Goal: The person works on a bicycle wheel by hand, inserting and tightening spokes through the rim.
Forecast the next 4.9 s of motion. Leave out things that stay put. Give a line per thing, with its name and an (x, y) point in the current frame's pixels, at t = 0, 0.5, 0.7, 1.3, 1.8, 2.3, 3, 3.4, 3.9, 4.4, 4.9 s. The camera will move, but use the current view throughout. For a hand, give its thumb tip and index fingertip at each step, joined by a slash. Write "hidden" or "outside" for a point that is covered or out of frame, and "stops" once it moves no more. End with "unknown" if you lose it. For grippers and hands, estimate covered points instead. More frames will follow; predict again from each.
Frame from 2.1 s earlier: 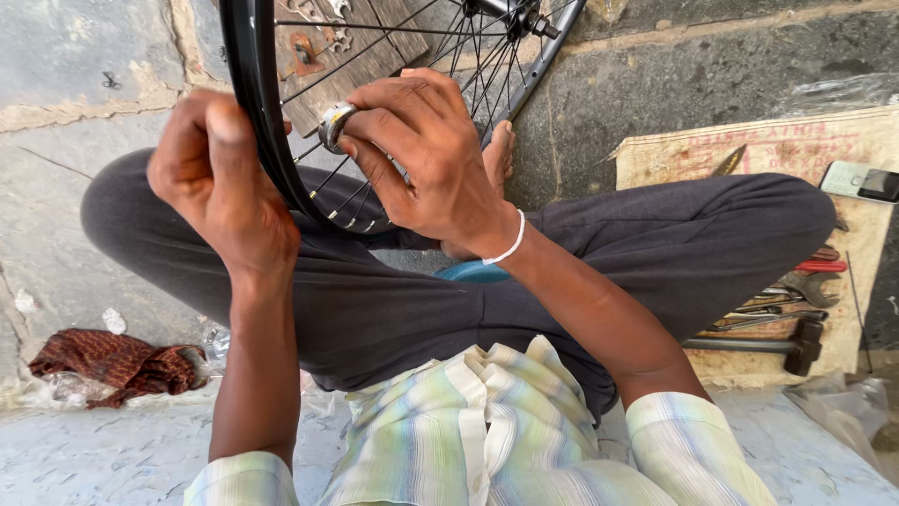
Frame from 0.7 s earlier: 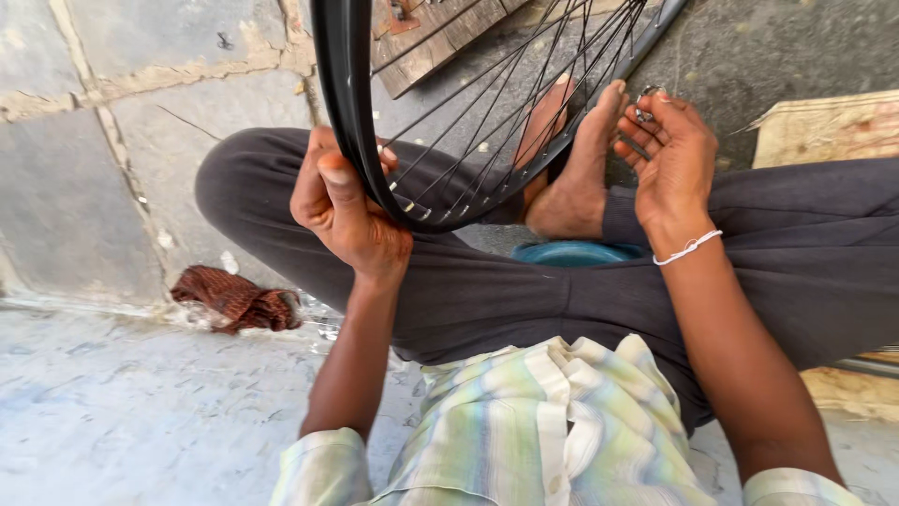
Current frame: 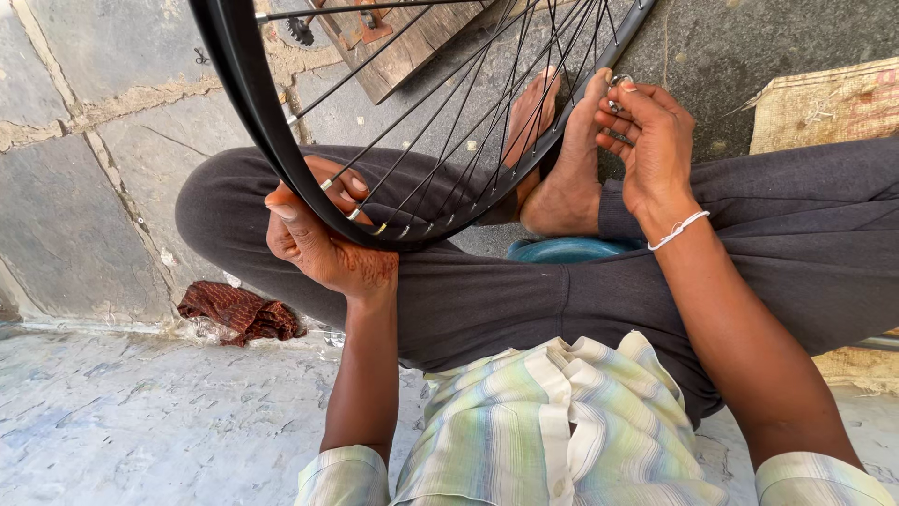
black spoked bicycle wheel: (414, 105) (415, 101) (421, 106) (398, 101) (408, 101) (442, 102) (433, 99) (440, 103) (478, 93) (436, 108) (423, 116)
left hand: (280, 212)/(331, 206) (195, 120)/(289, 120) (287, 202)/(354, 192) (272, 208)/(334, 205) (284, 202)/(341, 205) (200, 47)/(282, 78) (325, 217)/(378, 203) (327, 211)/(380, 202) (251, 96)/(321, 111) (349, 248)/(394, 242) (348, 248)/(397, 237)

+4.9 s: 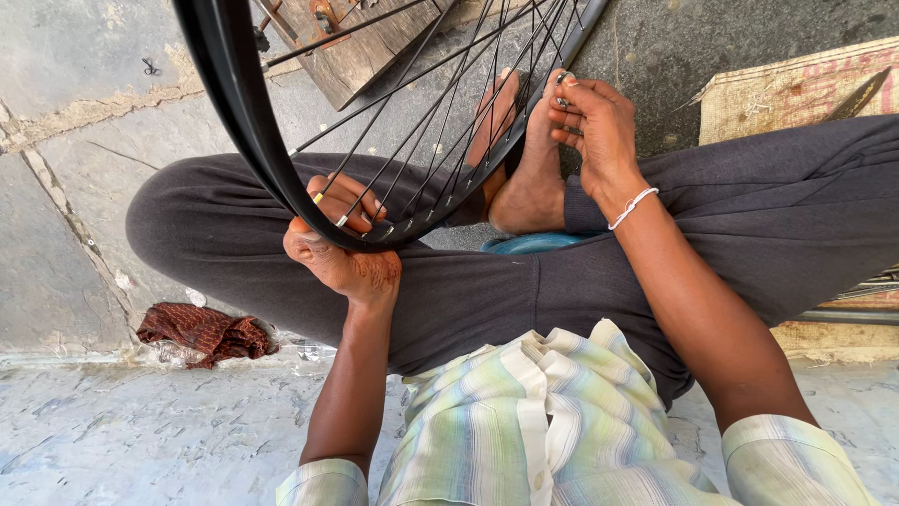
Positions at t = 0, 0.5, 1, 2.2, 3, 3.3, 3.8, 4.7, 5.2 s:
black spoked bicycle wheel: (379, 105) (386, 103) (396, 93) (413, 78) (411, 91) (409, 85) (419, 84) (419, 82) (425, 90)
round metal spoke wrench: (565, 90) (568, 93) (360, 186) (399, 158) (421, 156) (420, 157) (443, 168) (407, 173) (417, 166)
left hand: (309, 239)/(361, 229) (304, 234)/(355, 224) (314, 218)/(321, 171) (289, 219)/(330, 175) (327, 251)/(375, 229) (295, 249)/(363, 209) (295, 219)/(351, 212) (286, 239)/(342, 204) (315, 259)/(367, 244)
right hand: (570, 82)/(561, 94) (553, 119)/(558, 94) (368, 219)/(359, 162) (389, 192)/(394, 155) (405, 200)/(419, 165) (411, 201)/(423, 166) (424, 206)/(447, 175) (404, 208)/(413, 178) (404, 207)/(421, 176)

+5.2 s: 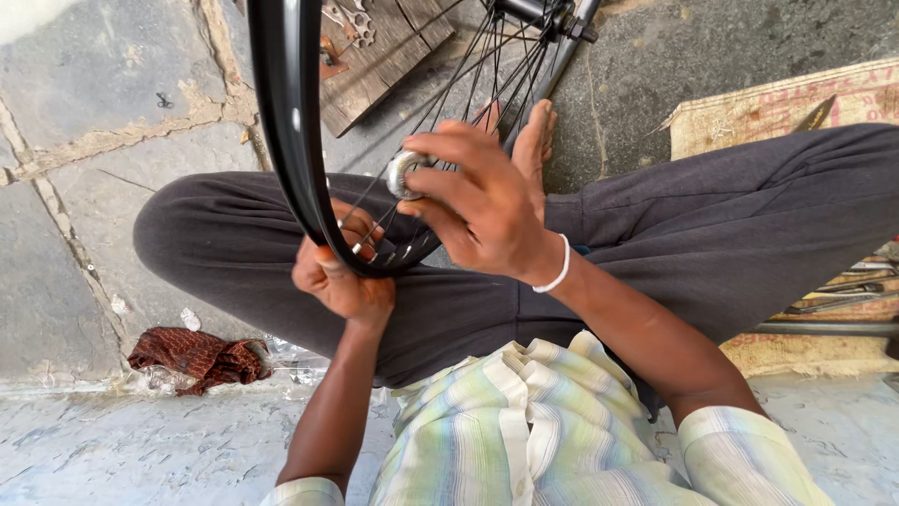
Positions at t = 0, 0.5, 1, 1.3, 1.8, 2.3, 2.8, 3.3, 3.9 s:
black spoked bicycle wheel: (414, 105) (409, 110) (389, 97) (389, 97) (397, 95) (410, 91) (401, 77) (428, 61) (434, 53)
round metal spoke wrench: (407, 174) (404, 175) (330, 189) (351, 158) (335, 188) (339, 194) (355, 151) (322, 149) (335, 146)
left hand: (312, 257)/(360, 249) (324, 258)/(373, 247) (281, 216)/(297, 196) (282, 213)/(299, 186) (303, 220)/(311, 178) (302, 212)/(323, 176) (263, 180)/(286, 173) (271, 167)/(311, 138) (276, 165)/(301, 166)
right hand: (396, 212)/(412, 183) (395, 214)/(410, 180) (338, 226)/(336, 159) (340, 194)/(344, 135) (332, 218)/(324, 163) (358, 214)/(324, 177) (348, 192)/(360, 148) (332, 196)/(324, 119) (354, 147)/(321, 107)

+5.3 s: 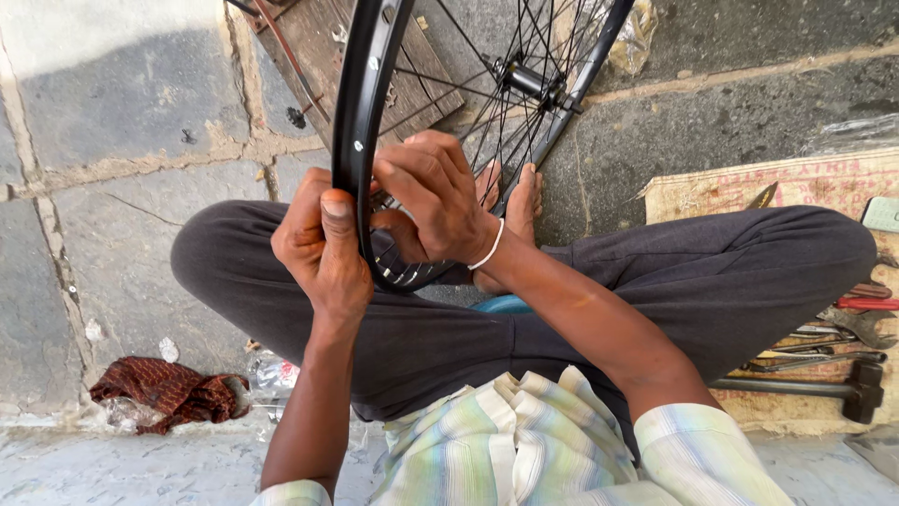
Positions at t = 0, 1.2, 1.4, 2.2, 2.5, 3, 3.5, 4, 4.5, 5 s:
black spoked bicycle wheel: (475, 112) (464, 113) (463, 116) (462, 109) (461, 108) (457, 112) (452, 108) (474, 108) stops
round metal spoke wrench: (382, 194) (369, 171) (370, 167) (369, 165) (373, 176) (375, 157) (361, 190) (380, 194) (371, 180) (400, 149)
left hand: (336, 194)/(368, 194) (321, 177)/(324, 174) (303, 155)/(322, 165) (328, 183)/(356, 178) (325, 189)/(352, 177) (269, 169)/(317, 173) (324, 193)/(339, 183) (336, 198)/(360, 184) (296, 173)/(330, 176) (333, 176)/(345, 196)
right hand: (372, 219)/(381, 165) (363, 210)/(376, 152) (365, 197)/(375, 162) (363, 187)/(362, 144) (370, 193)/(369, 146) (365, 190)/(380, 158) (365, 216)/(368, 171) (379, 214)/(377, 171) (365, 210)/(371, 172) (388, 183)/(411, 136)

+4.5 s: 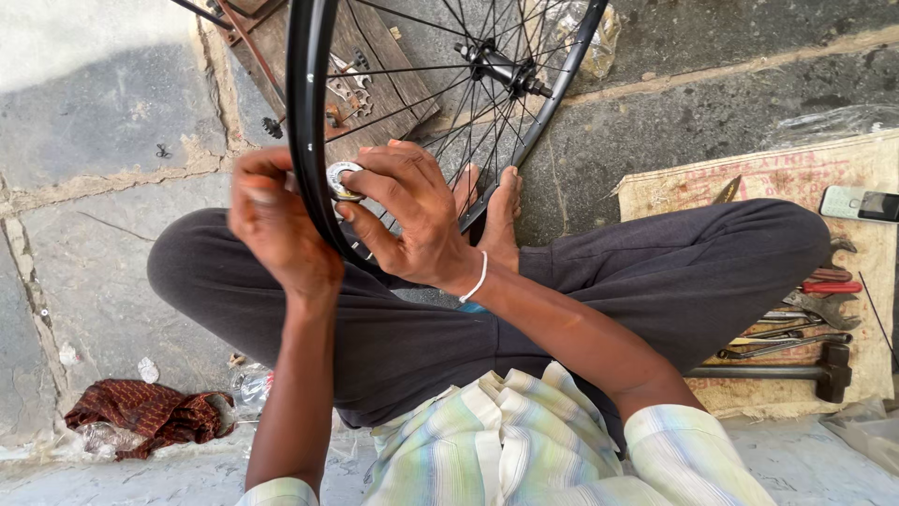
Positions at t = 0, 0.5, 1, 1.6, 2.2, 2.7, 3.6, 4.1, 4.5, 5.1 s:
black spoked bicycle wheel: (438, 105) (442, 107) (446, 105) (454, 95) (429, 96) (439, 97) (432, 105) (440, 101) (445, 95) (453, 116)
round metal spoke wrench: (346, 180) (373, 149) (346, 157) (351, 179) (336, 176) (338, 179) (333, 130) (332, 121) (332, 133) (386, 146)
left hand: (270, 175)/(305, 179) (307, 176)/(320, 197) (305, 173)/(327, 187) (305, 171)/(333, 177) (294, 183)/(307, 177) (295, 178)/(326, 178) (283, 136)/(299, 170) (281, 128)/(315, 132) (285, 129)/(320, 141) (293, 55)/(309, 134)
right hand: (340, 210)/(345, 172) (362, 183)/(383, 136) (336, 177)/(343, 133) (346, 200)/(350, 154) (336, 201)/(336, 159) (341, 202)/(320, 146) (328, 170)/(352, 96) (324, 143)/(331, 86) (332, 134)/(323, 99) (370, 165)/(384, 138)

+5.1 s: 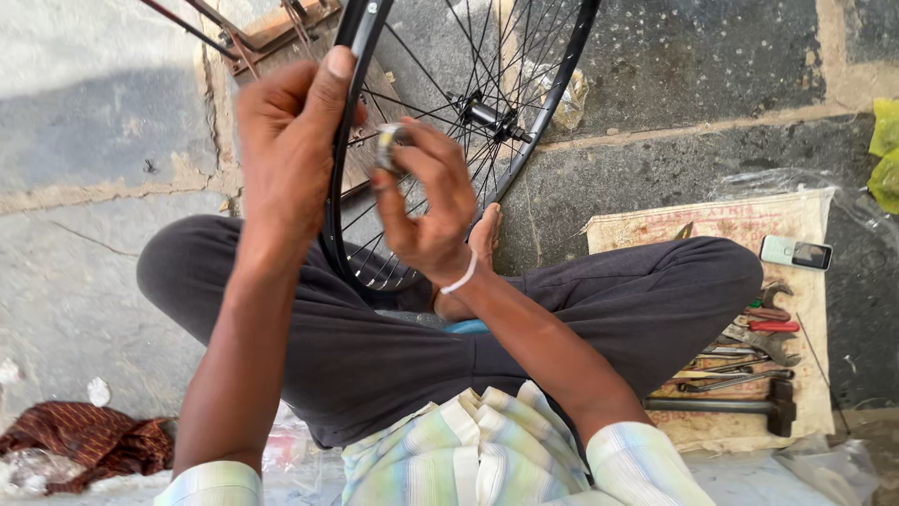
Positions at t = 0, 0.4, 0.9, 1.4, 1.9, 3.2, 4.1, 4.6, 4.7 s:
black spoked bicycle wheel: (457, 124) (422, 117) (438, 122) (432, 121) (444, 120) (450, 129) (436, 131) (390, 193) (385, 192)
round metal spoke wrench: (392, 148) (365, 175) (354, 193) (348, 152) (350, 153) (371, 197) (385, 167) (538, 185) (534, 180)
left hand: (318, 56)/(322, 131) (302, 195)/(311, 201) (316, 191)/(316, 176) (301, 150)/(302, 147) (309, 159)/(322, 165) (339, 202)/(355, 196) (273, 132)/(310, 147) (309, 243)/(343, 255) (297, 226)/(318, 227)
right hand: (375, 164)/(392, 140) (371, 206)/(384, 175) (346, 219)/(349, 176) (351, 169)/(358, 124) (346, 179)/(339, 137) (370, 231)/(370, 177) (375, 201)/(386, 176) (556, 178)/(546, 184) (545, 174)/(536, 184)

